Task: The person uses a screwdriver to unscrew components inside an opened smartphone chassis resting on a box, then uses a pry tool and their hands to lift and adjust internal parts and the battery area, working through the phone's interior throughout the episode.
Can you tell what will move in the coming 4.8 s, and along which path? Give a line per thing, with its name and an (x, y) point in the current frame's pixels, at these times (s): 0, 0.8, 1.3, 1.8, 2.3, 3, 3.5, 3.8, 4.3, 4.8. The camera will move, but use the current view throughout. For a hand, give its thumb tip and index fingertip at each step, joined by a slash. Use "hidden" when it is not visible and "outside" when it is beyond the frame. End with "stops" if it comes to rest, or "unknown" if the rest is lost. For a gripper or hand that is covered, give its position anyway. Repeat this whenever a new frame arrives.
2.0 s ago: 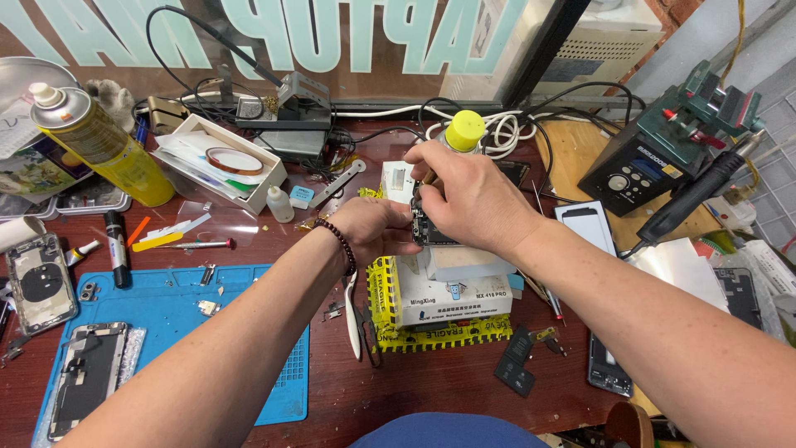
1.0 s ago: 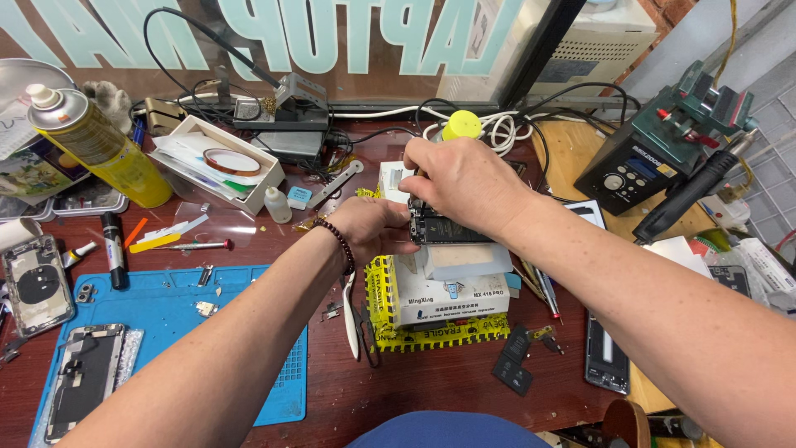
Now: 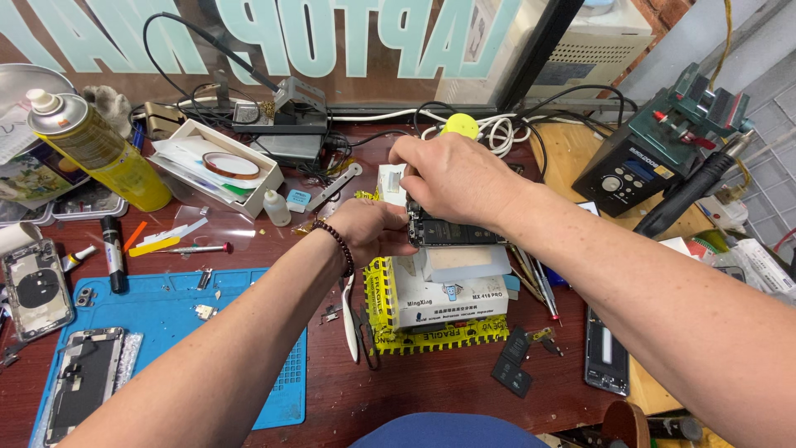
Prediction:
brass precision screwdriver: hidden hidden (431, 160) (429, 180) (433, 180) (435, 180) (436, 180) (436, 179) (428, 175) (425, 174)
left hand: (406, 217)/(414, 218) (406, 216)/(413, 217) (407, 218)/(412, 218) (400, 212)/(408, 203) stops
right hand: (404, 182)/(400, 163) (405, 184)/(408, 161) (416, 170)/(423, 158) (427, 181)/(433, 167) (430, 181)/(436, 167) (431, 181)/(436, 167) (432, 181)/(438, 167) (431, 182)/(438, 168) (421, 183)/(423, 166) (420, 180)/(410, 164)

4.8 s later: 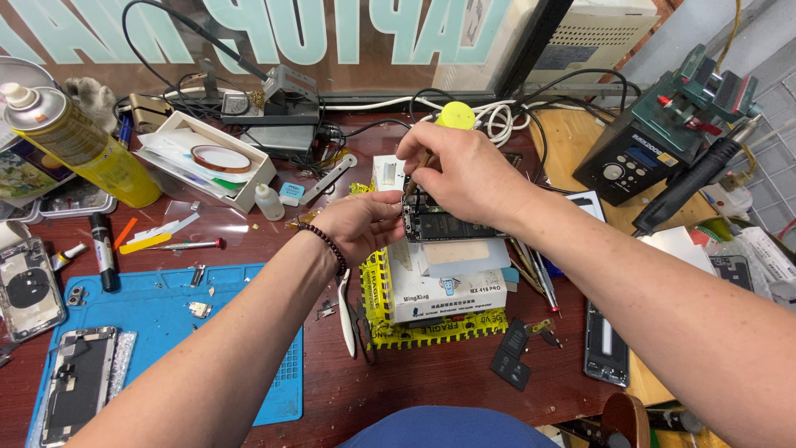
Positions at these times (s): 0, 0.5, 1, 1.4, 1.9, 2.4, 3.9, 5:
brass precision screwdriver: (420, 165) (422, 165) (430, 168) (443, 167) (470, 184) (446, 188) (429, 176) (426, 176)
left hand: (396, 206)/(401, 197) (397, 206)/(403, 197) (397, 205)/(408, 198) (395, 207)/(402, 198) (391, 210)/(397, 210) (389, 209)/(395, 213) (394, 208)/(400, 212) (397, 207)/(402, 211)
right hand: (416, 172)/(405, 155) (414, 175)/(407, 158) (427, 172)/(418, 157) (440, 163)/(438, 148) (468, 174)/(472, 163) (431, 184)/(433, 169) (427, 176)/(418, 162) (427, 180)/(411, 163)

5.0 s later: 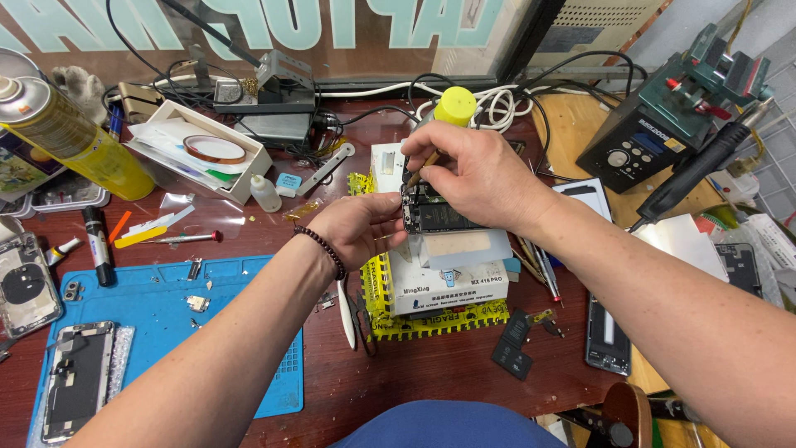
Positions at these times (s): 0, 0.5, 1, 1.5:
right hand: (427, 170)/(410, 152) (419, 166)/(407, 147) (409, 171)/(405, 149) (408, 165)/(406, 148)

